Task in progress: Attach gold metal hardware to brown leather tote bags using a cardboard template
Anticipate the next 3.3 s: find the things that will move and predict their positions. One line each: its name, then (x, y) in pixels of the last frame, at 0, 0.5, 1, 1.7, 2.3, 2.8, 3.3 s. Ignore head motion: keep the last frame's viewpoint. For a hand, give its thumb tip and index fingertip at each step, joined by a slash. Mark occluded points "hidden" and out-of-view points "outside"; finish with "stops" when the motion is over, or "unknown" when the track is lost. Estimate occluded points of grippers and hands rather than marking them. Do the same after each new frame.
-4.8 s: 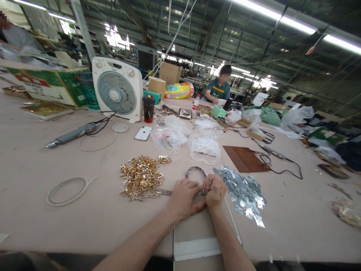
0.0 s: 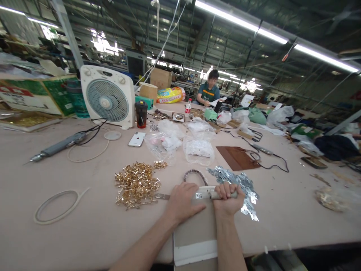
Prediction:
gray wrapped hand tool: (223, 195) (217, 195) (184, 184) (183, 187) (177, 203) (181, 205) (177, 196)
left hand: (204, 209)/(200, 189) (177, 201)/(177, 187) (177, 202)/(180, 190) (176, 201)/(181, 191) (181, 212)/(181, 201) (184, 217)/(184, 196) (183, 215)/(182, 200)
right hand: (238, 185)/(233, 194) (231, 185)/(228, 192) (186, 168)/(185, 178) (185, 171)/(183, 181) (179, 194)/(178, 204) (192, 194)/(185, 206) (181, 178)/(178, 191)

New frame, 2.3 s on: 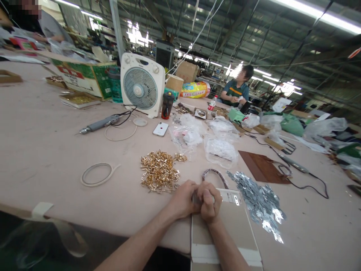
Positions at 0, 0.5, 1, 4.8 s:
long beige tape strip: (51, 222) (51, 222) (51, 222) outside
left hand: (203, 207)/(203, 196) (205, 212)/(206, 192) (205, 211)/(204, 196) (13, 217)/(19, 217)
right hand: (206, 189)/(203, 199) (221, 193)/(212, 203) (210, 174)/(205, 186) unknown

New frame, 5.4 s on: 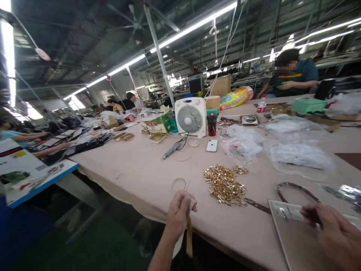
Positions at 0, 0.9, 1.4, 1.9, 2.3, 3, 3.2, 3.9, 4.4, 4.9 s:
long beige tape strip: (188, 224) (219, 215) (216, 203) (318, 258) outside outside outside (304, 249) (299, 240) (277, 267)
left hand: (188, 196)/(190, 202) (201, 180)/(201, 182) (202, 164)/(199, 164) (329, 255)/(330, 218) outside (344, 266)/outside (341, 254)/(332, 260) (316, 244)/(322, 253) (309, 230)/(311, 235) (309, 247)/(300, 218)
right hand: (321, 204)/(304, 209) (236, 256)/(232, 252) unknown

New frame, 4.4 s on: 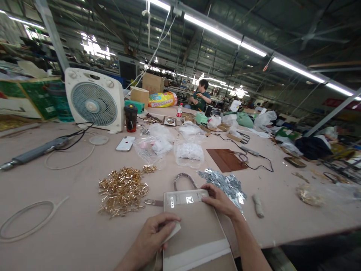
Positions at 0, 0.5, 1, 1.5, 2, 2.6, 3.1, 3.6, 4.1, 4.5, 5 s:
long beige tape strip: (169, 235) outside outside outside (159, 262) (160, 258) (161, 250) (165, 241) outside outside outside
left hand: (176, 223)/(179, 223) (174, 238)/(177, 209) (168, 245)/(177, 212) (172, 240)/(175, 244) (177, 237)/(175, 243) (175, 234)/(177, 237) (174, 228)/(177, 231) (175, 226)/(179, 222) (172, 237)/(177, 212) (170, 245)/(181, 218) (179, 241)/(180, 244)
right hand: (203, 199)/(202, 191) (203, 190)/(203, 189) (173, 240)/(166, 232) (178, 235)/(174, 240) (179, 243)/(175, 249) (188, 196)/(188, 200) (187, 197)/(186, 193) (189, 190)/(187, 190) (193, 211)/(191, 206) (177, 239)/(170, 239) (182, 237)/(179, 244)

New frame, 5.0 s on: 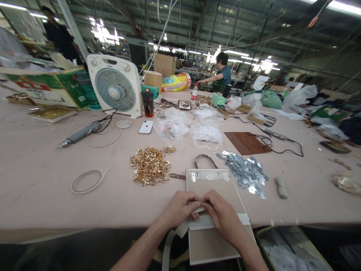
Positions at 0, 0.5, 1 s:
right hand: (205, 202)/(203, 207) (207, 178)/(205, 178) (193, 173)/(191, 176)

